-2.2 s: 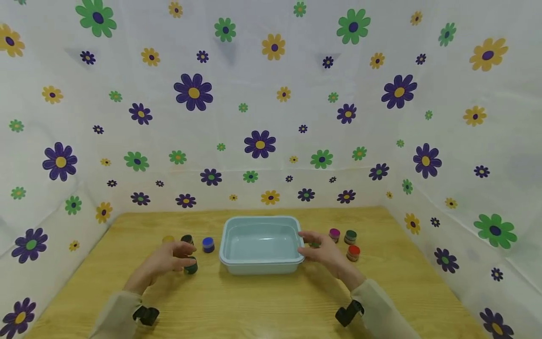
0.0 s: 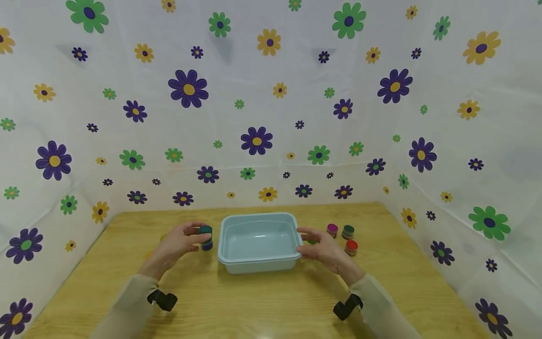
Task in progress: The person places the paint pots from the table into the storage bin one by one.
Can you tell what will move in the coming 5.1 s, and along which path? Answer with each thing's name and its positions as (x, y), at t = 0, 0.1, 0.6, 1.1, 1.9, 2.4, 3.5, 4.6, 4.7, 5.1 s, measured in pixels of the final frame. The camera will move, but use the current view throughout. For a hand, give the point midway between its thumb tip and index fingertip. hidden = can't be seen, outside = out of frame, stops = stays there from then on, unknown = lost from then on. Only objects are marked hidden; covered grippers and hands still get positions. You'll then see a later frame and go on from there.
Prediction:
teal paint pot: (205, 234) (209, 230) (234, 226) (246, 228) (269, 234) (275, 236) (280, 235) stops
left hand: (213, 229) (217, 225) (239, 223) (253, 224) (273, 231) (278, 233) (278, 234) (266, 221) (262, 220) (246, 216)

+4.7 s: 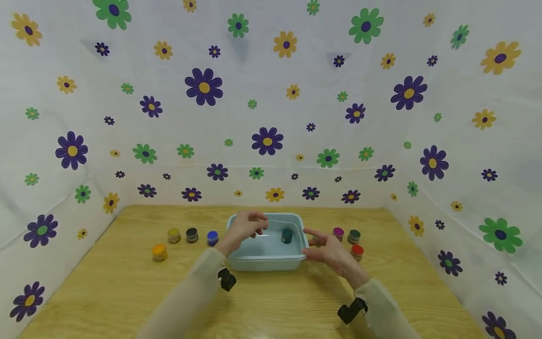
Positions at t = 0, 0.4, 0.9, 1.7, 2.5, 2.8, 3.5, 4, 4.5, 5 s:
blue paint pot: (213, 238) (213, 238) (213, 238) (214, 239) (216, 226) (218, 218) (244, 217) (262, 225) (273, 234) (280, 236)
left hand: (270, 220) (254, 214) (234, 217) (221, 234) (224, 223) (225, 214) (251, 213) (268, 222) (279, 232) (284, 233)

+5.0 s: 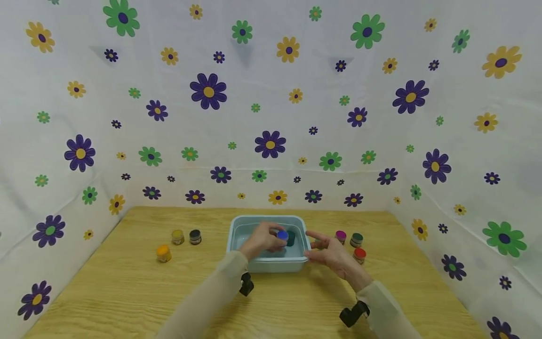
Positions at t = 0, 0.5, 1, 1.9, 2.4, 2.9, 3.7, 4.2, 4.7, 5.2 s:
blue paint pot: (282, 238) (283, 246) (286, 249) (290, 247) stops
left hand: (287, 236) (287, 245) (288, 245) (288, 245) (287, 243) (281, 237) (252, 220) (231, 220) (210, 222) (203, 226)

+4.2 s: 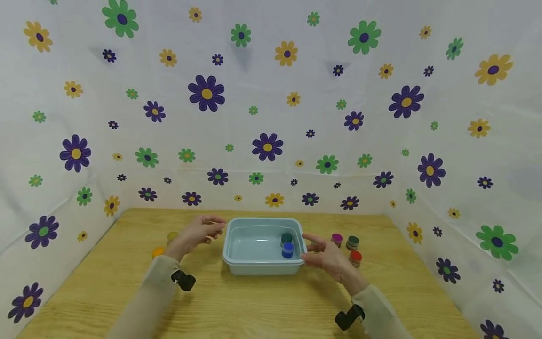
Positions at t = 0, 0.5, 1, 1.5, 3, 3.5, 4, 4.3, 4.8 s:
black paint pot: (191, 239) (191, 239) (192, 240) (195, 242) (221, 220) (236, 219) (250, 223) (258, 226) (265, 234)
left hand: (228, 222) (207, 224) (199, 228) (202, 240) (228, 217) (243, 216) (257, 222) (263, 224) (270, 231)

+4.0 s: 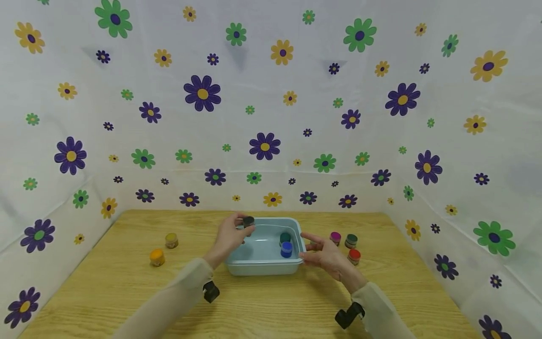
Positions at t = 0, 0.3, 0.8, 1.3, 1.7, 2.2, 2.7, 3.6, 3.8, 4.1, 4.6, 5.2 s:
black paint pot: (248, 223) (256, 226) (263, 234) (267, 240) (268, 244) (269, 243) (272, 239) stops
left hand: (255, 221) (261, 224) (269, 231) (272, 238) (273, 244) (273, 241) (271, 238) (268, 233) (265, 229) (257, 222) (243, 222) (222, 225)

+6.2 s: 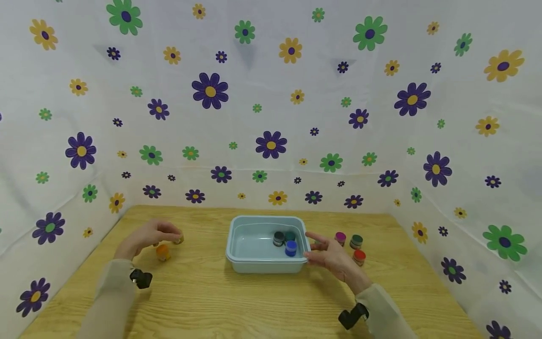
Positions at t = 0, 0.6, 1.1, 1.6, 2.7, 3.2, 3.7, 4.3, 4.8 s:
orange paint pot: (163, 252) (163, 252) (165, 250) (175, 243) (208, 220) (224, 216) (242, 218) (264, 234) (270, 243)
left hand: (185, 233) (174, 248) (175, 248) (184, 242) (219, 217) (233, 212) (249, 215) (270, 232) (275, 243)

